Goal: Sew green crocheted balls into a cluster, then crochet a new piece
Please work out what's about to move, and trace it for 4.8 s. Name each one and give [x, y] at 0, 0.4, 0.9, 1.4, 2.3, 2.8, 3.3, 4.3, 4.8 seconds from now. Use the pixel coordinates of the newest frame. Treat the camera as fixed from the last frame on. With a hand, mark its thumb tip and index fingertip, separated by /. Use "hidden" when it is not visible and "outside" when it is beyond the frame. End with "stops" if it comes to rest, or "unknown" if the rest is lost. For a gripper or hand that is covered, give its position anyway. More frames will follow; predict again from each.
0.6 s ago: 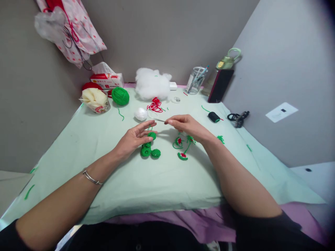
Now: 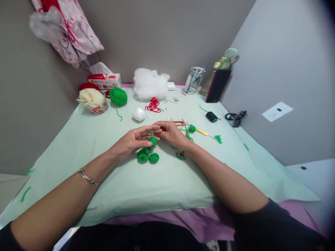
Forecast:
green crocheted ball cluster: [148, 153] [149, 149] [145, 144] [154, 145] stops
crocheted watermelon slice: [176, 144] [176, 144] [176, 144] [176, 144] [178, 144] [167, 138] hidden hidden hidden
metal sewing needle: hidden hidden hidden hidden [186, 105] [172, 114] [166, 116] [159, 120] [159, 122]
short green yarn scrap: [153, 133] [158, 124] [153, 126] [152, 130] hidden hidden hidden hidden hidden
left hand: [155, 143]/[160, 128] [150, 133]/[153, 121] [142, 120]/[144, 122] [142, 121]/[143, 123] [179, 140]/[177, 138] [173, 130]/[168, 132] [163, 134]/[162, 143] [155, 127]/[161, 119] [154, 128]/[160, 117]
right hand: [153, 132]/[150, 133] [161, 127]/[160, 128] [155, 129]/[156, 131] [168, 121]/[169, 123] [186, 105]/[186, 108] [173, 116]/[175, 118] [166, 117]/[169, 121] [161, 123]/[160, 126] [162, 124]/[158, 127]

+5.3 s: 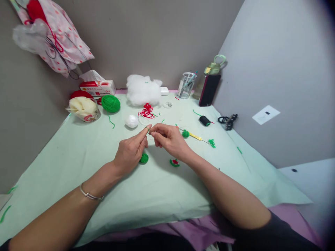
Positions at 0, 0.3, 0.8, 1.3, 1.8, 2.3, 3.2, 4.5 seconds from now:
green crocheted ball cluster: [143, 158] [143, 158] [143, 158] [143, 158] [143, 158] [143, 158] [143, 158] [135, 157]
crocheted watermelon slice: hidden hidden hidden hidden [143, 144] [144, 143] hidden [166, 148]
metal sewing needle: [149, 131] [151, 131] [150, 131] [149, 132] [148, 132] [145, 134] [149, 133] [163, 117]
left hand: [145, 138]/[151, 125] [148, 138]/[153, 126] [144, 140]/[152, 128] [142, 139]/[153, 127] [144, 135]/[148, 136] [145, 134]/[143, 137] [149, 139]/[150, 132] [138, 154]/[138, 150]
right hand: [152, 133]/[151, 138] [152, 133]/[150, 137] [151, 133]/[150, 137] [151, 135]/[151, 138] [149, 134]/[149, 138] [149, 137]/[147, 139] [149, 131]/[153, 133] [160, 115]/[164, 123]

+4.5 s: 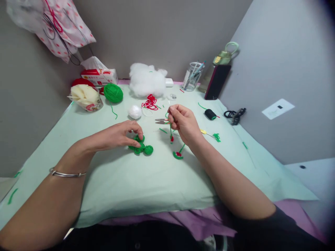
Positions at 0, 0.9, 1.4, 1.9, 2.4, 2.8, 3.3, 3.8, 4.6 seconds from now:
green crocheted ball cluster: [140, 146] [147, 130] [150, 130] stops
crocheted watermelon slice: [172, 139] [166, 136] [163, 136] [162, 137] [163, 138] [163, 137] [162, 137] [160, 128] [157, 130]
metal sewing needle: [170, 107] [161, 113] [156, 116] [161, 113] [160, 115] [160, 115] [161, 113] [169, 109] [155, 119]
left hand: [142, 144]/[142, 141] [148, 121]/[147, 124] [151, 124]/[151, 122] [151, 125]/[152, 117] [149, 124]/[151, 115] stops
right hand: [167, 104]/[170, 114] [161, 112]/[164, 118] [155, 120]/[159, 125] [159, 114]/[163, 120] [158, 115]/[163, 120] [158, 116]/[162, 120] [159, 115]/[163, 120] [169, 106]/[170, 109] [156, 119]/[155, 120]

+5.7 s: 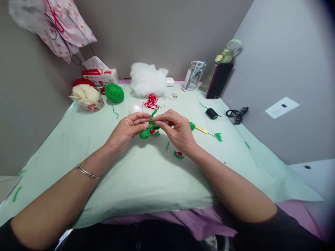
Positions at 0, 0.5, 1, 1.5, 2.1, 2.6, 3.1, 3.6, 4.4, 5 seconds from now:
green crocheted ball cluster: [149, 129] [150, 130] [148, 129] [150, 137] [152, 147] [152, 148] [149, 146] [155, 146] [152, 136] [152, 140]
crocheted watermelon slice: [157, 132] [156, 133] [155, 135] [157, 140] [158, 150] [159, 154] [152, 146] [153, 144] [159, 135] [153, 139]
metal sewing needle: [153, 122] [154, 123] [155, 122] hidden hidden hidden [169, 117] [167, 103] [169, 100] [168, 104]
left hand: [151, 124]/[150, 116] [151, 124]/[151, 117] [150, 123]/[149, 118] [155, 128]/[150, 122] [158, 137]/[153, 131] [159, 136]/[156, 139] [158, 136]/[152, 141] [157, 136]/[153, 141] [157, 137]/[157, 129] [160, 140]/[159, 132]
right hand: [155, 122]/[152, 123] [154, 122]/[153, 123] [154, 122]/[158, 127] [158, 116]/[154, 118] [155, 138]/[153, 139] [159, 137]/[156, 138] [169, 121]/[170, 122] [166, 111]/[170, 112] [170, 108]/[172, 110] [168, 110]/[170, 112]

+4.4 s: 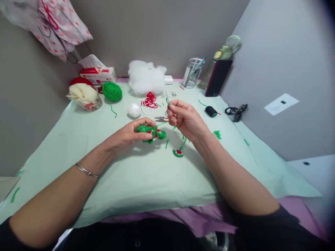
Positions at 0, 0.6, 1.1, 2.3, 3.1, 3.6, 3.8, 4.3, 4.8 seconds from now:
green crocheted ball cluster: [150, 134] [151, 139] [149, 130] [148, 129] [150, 133] [148, 135] [146, 137] [148, 148] [146, 151]
crocheted watermelon slice: [157, 133] [151, 137] [145, 117] [145, 116] [149, 119] [150, 121] [151, 121] [159, 135] [159, 139]
metal sewing needle: [167, 97] [166, 102] [157, 113] [155, 121] [152, 123] [155, 124] [155, 124] [158, 124] [162, 110]
left hand: [155, 135]/[155, 127] [158, 139]/[157, 130] [151, 120]/[151, 118] [147, 118]/[147, 117] [152, 122]/[148, 122] [152, 121]/[149, 124] [153, 123]/[150, 125] [162, 134]/[155, 139] [163, 138]/[155, 141]
right hand: [168, 105]/[170, 108] [166, 107]/[168, 110] [159, 116]/[161, 117] [159, 122]/[158, 125] [151, 123]/[155, 124] [150, 127]/[154, 131] [152, 123]/[154, 128] [157, 123]/[159, 125] [158, 114]/[163, 118]

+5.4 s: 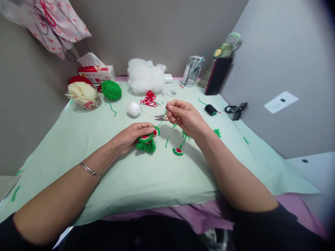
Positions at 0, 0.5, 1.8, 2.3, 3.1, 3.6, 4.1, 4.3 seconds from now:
green crocheted ball cluster: [146, 143] [144, 131] [144, 132] [144, 134] [142, 132] [146, 140] [148, 141] [148, 144]
crocheted watermelon slice: [157, 131] [148, 121] [149, 125] [150, 124] [147, 120] [155, 132] stops
metal sewing needle: [166, 102] [154, 120] [154, 124] [154, 124] [152, 125] hidden hidden hidden
left hand: [158, 129]/[156, 135] [150, 121]/[149, 120] [151, 125]/[150, 125] [151, 125]/[150, 126] [150, 119]/[147, 122] [156, 131]/[152, 136] [157, 131]/[152, 138] [158, 134]/[153, 140]
right hand: [164, 107]/[168, 109] [158, 120]/[157, 124] [158, 125]/[158, 130] [155, 124]/[155, 128] [154, 125]/[157, 130] [153, 127]/[154, 128] [153, 122]/[157, 125] [155, 123]/[158, 126]

